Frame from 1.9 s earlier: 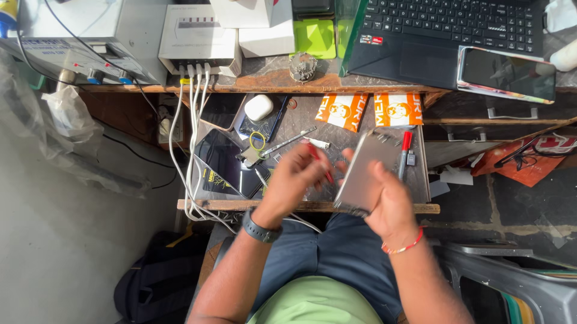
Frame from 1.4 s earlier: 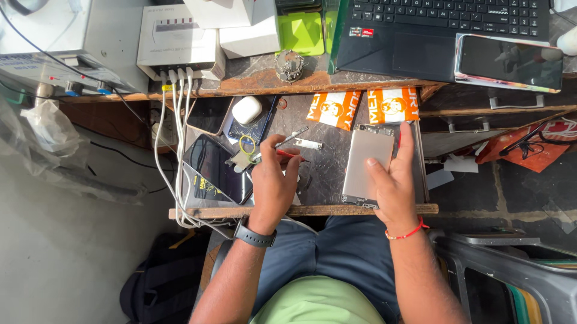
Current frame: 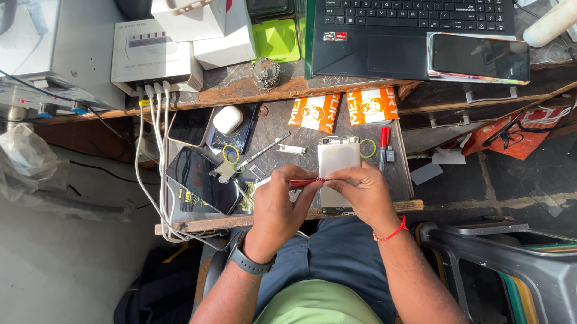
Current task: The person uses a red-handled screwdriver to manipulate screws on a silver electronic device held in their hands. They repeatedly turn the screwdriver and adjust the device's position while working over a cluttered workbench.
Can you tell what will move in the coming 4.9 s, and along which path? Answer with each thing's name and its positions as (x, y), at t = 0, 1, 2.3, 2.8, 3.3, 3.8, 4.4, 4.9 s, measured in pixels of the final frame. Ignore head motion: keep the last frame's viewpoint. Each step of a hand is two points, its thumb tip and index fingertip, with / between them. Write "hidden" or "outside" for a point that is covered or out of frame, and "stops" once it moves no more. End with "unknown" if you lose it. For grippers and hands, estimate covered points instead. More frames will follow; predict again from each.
silver smartphone: (340, 173) (344, 174) (341, 175) (343, 175) (342, 175) (346, 174) (353, 175) (354, 177)
red-handled screwdriver: (300, 183) (299, 181) (303, 152) (306, 151) (316, 143) (320, 143) (324, 143) (326, 146)
left hand: (319, 184)/(299, 173) (313, 183)/(293, 174) (319, 152)/(304, 144) (320, 152)/(306, 143) (323, 146)/(322, 127) (325, 144)/(328, 126) (329, 148)/(334, 123) (334, 146)/(339, 124)
right hand: (328, 185)/(328, 178) (332, 186)/(332, 177) (328, 187)/(327, 170) (328, 187)/(329, 170) (332, 182)/(354, 135) (339, 178)/(352, 140) (352, 176)/(356, 139) (354, 179)/(355, 143)

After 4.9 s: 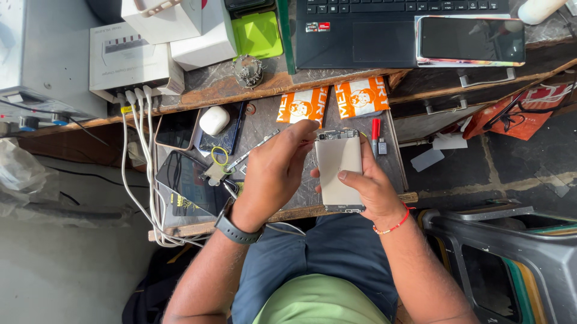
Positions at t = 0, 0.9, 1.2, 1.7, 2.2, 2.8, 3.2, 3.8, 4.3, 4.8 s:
silver smartphone: (340, 171) (343, 173) (340, 174) (339, 174) (338, 174) (339, 174) (339, 174) (338, 175) (333, 181) (330, 182)
red-handled screwdriver: (303, 143) (306, 149) (297, 149) (307, 149) (303, 150) (284, 153) (306, 154) (308, 152) (299, 153) (306, 154)
left hand: (312, 143)/(314, 120) (309, 150)/(306, 133) (308, 148)/(302, 129) (309, 156)/(305, 135) (307, 153)/(302, 135) (297, 155)/(275, 133) (318, 157)/(303, 136) (320, 155)/(307, 134) (313, 154)/(291, 131) (321, 157)/(304, 132)
right hand: (339, 174)/(339, 136) (337, 177)/(325, 149) (336, 169)/(326, 149) (333, 174)/(325, 151) (333, 175)/(324, 151) (334, 175)/(326, 147) (332, 175)/(324, 153) (334, 180)/(330, 146) (349, 151)/(339, 144) (341, 158)/(337, 143)

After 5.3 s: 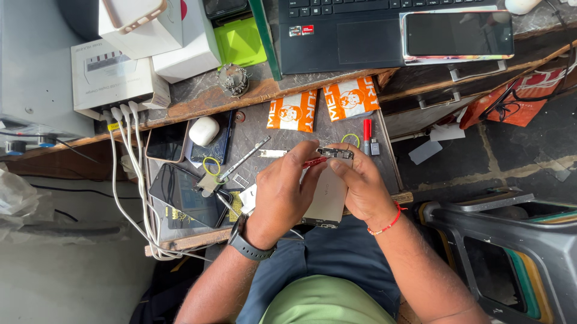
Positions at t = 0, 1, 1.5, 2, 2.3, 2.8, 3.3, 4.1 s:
red-handled screwdriver: (312, 163) hidden hidden hidden hidden hidden hidden (280, 143)
left hand: (323, 165)/(311, 143) (329, 171)/(359, 138) (327, 160)/(371, 132) (330, 157)/(364, 134) (329, 158)/(362, 135) (333, 159)/(364, 139) (341, 163)/(361, 142) (295, 145)/(275, 120)
right hand: (335, 162)/(330, 148) (334, 160)/(322, 151) (336, 160)/(327, 149) (340, 158)/(331, 144) (338, 158)/(331, 142) (338, 160)/(332, 141) (340, 158)/(336, 138) (339, 160)/(330, 143)

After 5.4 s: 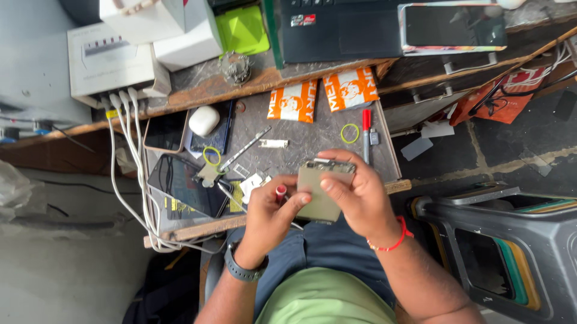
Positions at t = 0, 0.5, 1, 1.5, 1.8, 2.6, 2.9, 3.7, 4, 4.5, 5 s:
silver smartphone: (323, 191) (322, 213) (321, 217) (305, 201) (332, 198) (324, 197) (324, 197) (323, 196) (327, 196) (325, 196) (316, 208)
red-handled screwdriver: (281, 193) (287, 214) (288, 222) (261, 199) (277, 214) (269, 225) (271, 224) (273, 219) (275, 226) (276, 225) (263, 215)
left hand: (311, 194)/(307, 183) (310, 201)/(305, 210) (309, 202)/(302, 215) (288, 192)/(269, 166) (309, 218)/(304, 183) (301, 218)/(299, 197) (303, 217)/(301, 204) (307, 215)/(302, 208) (302, 221)/(306, 203) (301, 216)/(303, 206) (287, 212)/(288, 197)
right hand: (325, 183)/(323, 158) (340, 192)/(324, 184) (341, 192)/(322, 185) (312, 221)/(308, 200) (360, 177)/(367, 159) (330, 200)/(353, 161) (331, 199)/(350, 165) (342, 187)/(350, 160) (324, 206)/(353, 156) (327, 198)/(349, 164) (356, 188)/(359, 158)

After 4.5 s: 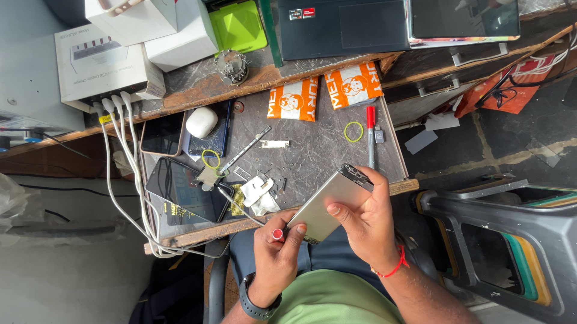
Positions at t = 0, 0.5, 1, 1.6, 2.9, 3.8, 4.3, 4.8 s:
silver smartphone: (329, 204) (320, 217) (355, 151) (344, 161) (334, 173) stops
red-handled screwdriver: (279, 235) (265, 226) (238, 188) (270, 184) (279, 180) (288, 191) (299, 161) (303, 156)
left hand: (304, 225)/(306, 214) (290, 223)/(291, 207) (228, 167)/(253, 177) (286, 180)/(265, 165) (294, 184)/(264, 166) (308, 188)/(285, 179) (316, 158)/(296, 151) (319, 154)/(301, 146)
right hand: (332, 206)/(353, 170) (361, 195)/(363, 163) (358, 173)/(353, 132) (338, 158)/(357, 115) (322, 187)/(324, 178) (319, 184)/(318, 174) (317, 189)/(315, 168) (316, 188)/(318, 168)

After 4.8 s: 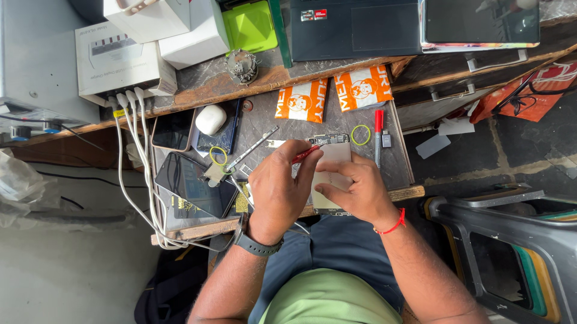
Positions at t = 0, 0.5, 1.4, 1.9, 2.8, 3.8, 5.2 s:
silver smartphone: (332, 173) (332, 173) (330, 176) (330, 177) (331, 176) (353, 163) (337, 172)
red-handled screwdriver: (304, 155) hidden hidden hidden (300, 160) (265, 172) (287, 187)
left hand: (320, 153)/(302, 144) (319, 153)/(329, 133) (315, 158)/(330, 134) (310, 164)/(329, 138) (309, 161)/(303, 146) (276, 170)/(260, 151) (308, 186)/(282, 173)
right hand: (318, 187)/(319, 167) (317, 187)/(319, 165) (319, 190)/(319, 164) (319, 190)/(318, 162) (321, 186)/(316, 161) (348, 161)/(347, 157) (326, 180)/(325, 173)

